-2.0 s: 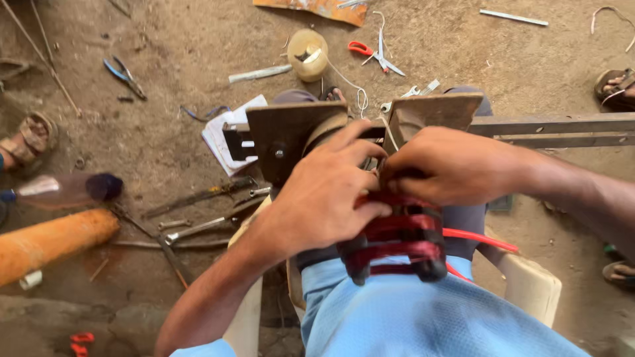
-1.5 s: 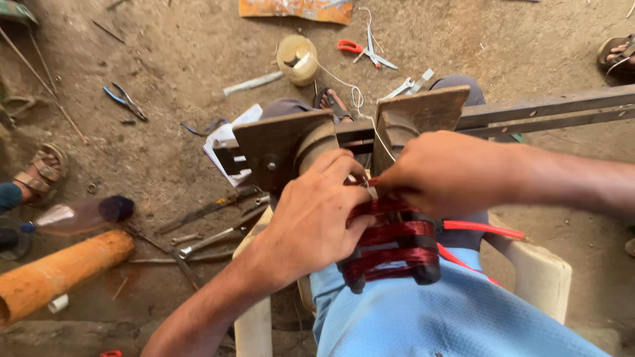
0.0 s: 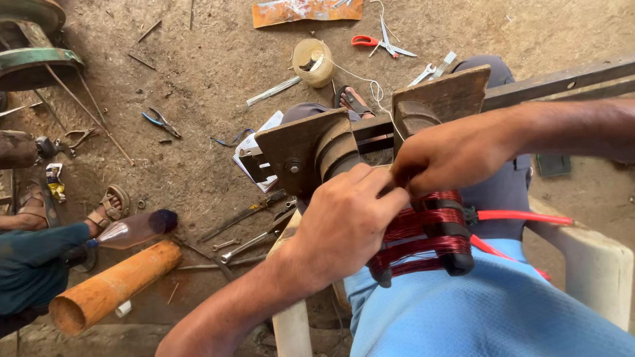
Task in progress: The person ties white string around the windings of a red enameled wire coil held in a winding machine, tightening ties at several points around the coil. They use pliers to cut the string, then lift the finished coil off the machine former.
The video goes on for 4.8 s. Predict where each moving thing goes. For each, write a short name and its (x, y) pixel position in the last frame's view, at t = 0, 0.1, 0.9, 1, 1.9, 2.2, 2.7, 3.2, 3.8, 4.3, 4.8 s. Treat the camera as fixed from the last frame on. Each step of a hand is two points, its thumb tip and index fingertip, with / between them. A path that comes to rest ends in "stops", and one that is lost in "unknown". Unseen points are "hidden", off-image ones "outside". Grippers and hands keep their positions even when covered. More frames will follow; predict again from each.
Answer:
white string: (401, 136) (400, 138) (408, 133) (406, 132) (402, 148) (397, 125) (414, 136) (367, 127) (388, 147) (399, 124) (394, 128)
left hand: (387, 212)/(400, 201) (391, 217)/(407, 206) (383, 170)/(380, 159) (387, 163)/(380, 156) (403, 231)/(415, 227) (405, 205)/(400, 201) (386, 165)/(387, 161) (364, 135)/(345, 134) (392, 180)/(390, 164) (393, 180)/(389, 169) (394, 177)/(386, 168)
right hand: (411, 197)/(402, 197) (412, 197)/(404, 199) (422, 185)/(398, 166) (422, 181)/(395, 169) (423, 203)/(418, 207) (430, 177)/(413, 185) (435, 129)/(430, 125) (388, 162)/(380, 157) (399, 160)/(405, 154) (421, 167)/(420, 162) (411, 160)/(408, 166)

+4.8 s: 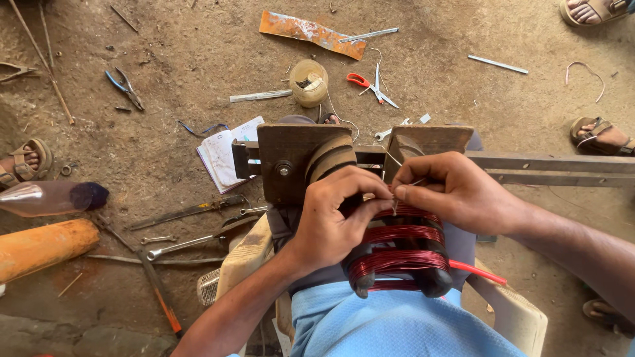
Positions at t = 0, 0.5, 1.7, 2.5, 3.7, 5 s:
white string: (396, 163) (398, 164) (398, 175) (401, 163) (415, 180) (394, 170)
left hand: (388, 205)/(385, 196) (379, 199)/(372, 199) (382, 221)/(374, 215) (380, 218)/(381, 210) (367, 206)/(362, 204) (374, 205)/(385, 197)
right hand: (402, 195)/(396, 199) (408, 203)/(399, 201) (407, 223)/(389, 215) (407, 207)/(401, 194) (450, 249)/(417, 221) (487, 251)/(488, 241)

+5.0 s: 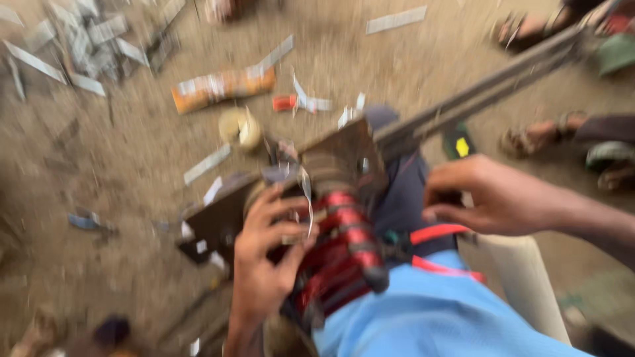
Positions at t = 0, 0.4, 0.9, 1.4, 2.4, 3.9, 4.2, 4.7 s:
red-handled cutting pliers: (413, 247) (413, 249) (531, 190) (416, 176) (470, 238) (446, 227) (420, 214) (413, 184)
white string: (309, 198) (300, 201) (311, 215) (308, 212) (289, 209) (291, 204) stops
left hand: (310, 239)/(312, 228) (311, 234)/(311, 223) (298, 211)/(296, 203) (303, 208)/(302, 200) (293, 217)/(292, 212) (292, 213)/(291, 210) (294, 215)/(293, 212) (299, 213)/(299, 209)
right hand: (436, 220)/(434, 210) (442, 249)/(436, 232) (541, 247)/(522, 231) (477, 188)/(428, 159) (506, 277)/(469, 231) (467, 276)/(431, 232) (443, 256)/(412, 219) (416, 223)/(401, 181)

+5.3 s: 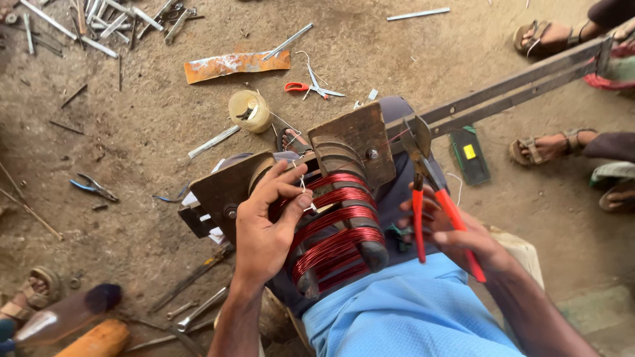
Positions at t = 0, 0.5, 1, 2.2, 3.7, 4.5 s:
red-handled cutting pliers: (430, 191) (426, 199) (457, 209) (416, 250) stops
white string: (303, 185) (304, 185) (300, 187) (299, 186) (316, 181) (325, 178)
left hand: (307, 199)/(307, 197) (301, 197)/(298, 205) (297, 195)/(295, 203) (288, 190)/(280, 188) (334, 255)/(326, 244) (337, 250)/(338, 242)
right hand: (440, 240)/(414, 191) (449, 243)/(404, 204) (446, 246)/(445, 202) (304, 184)/(300, 175) (360, 240)/(353, 234) (366, 229)/(364, 223)

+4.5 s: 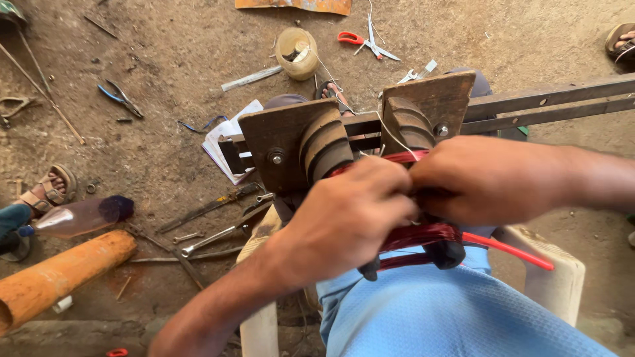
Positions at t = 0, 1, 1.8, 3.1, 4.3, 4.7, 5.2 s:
white string: (399, 142) (393, 137) (398, 131) (395, 137) (413, 157) (413, 162) (392, 143)
left hand: (399, 223)/(402, 214) (391, 230)/(409, 220) (392, 211)/(401, 205) (390, 204)/(389, 194) (373, 182)/(364, 180) (372, 195)/(366, 192) (399, 234)/(390, 224)
right hand: (425, 207)/(421, 201) (412, 199)/(403, 208) (455, 194)/(445, 178) (418, 205)/(409, 196) (458, 236)/(425, 207) (477, 241)/(451, 227) (436, 212)/(418, 206)

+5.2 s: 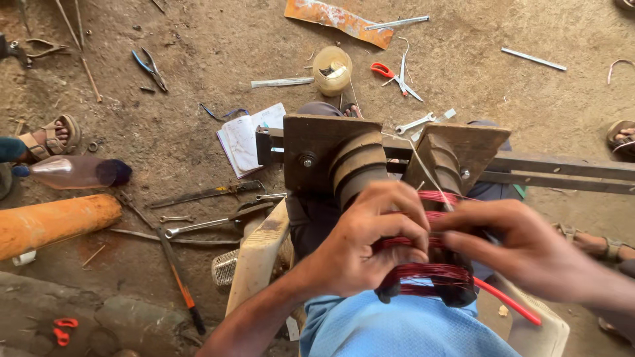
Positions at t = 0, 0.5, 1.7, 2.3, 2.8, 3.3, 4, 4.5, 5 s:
white string: (429, 174) (433, 183) (433, 185) (430, 183) (429, 181) (436, 183) (418, 161) (421, 159) (423, 166)
left hand: (422, 258)/(417, 246) (423, 248)/(426, 232) (415, 239)/(415, 227) (414, 233)/(413, 224) (421, 241)/(420, 226) (409, 231)/(401, 226) (385, 170)/(382, 168) (387, 177)/(383, 173) (385, 190)/(375, 180)
right hand: (452, 247)/(436, 238) (445, 243)/(441, 242) (433, 234)/(426, 227) (430, 232)/(426, 225) (439, 230)/(437, 229) (451, 242)/(437, 228) unknown

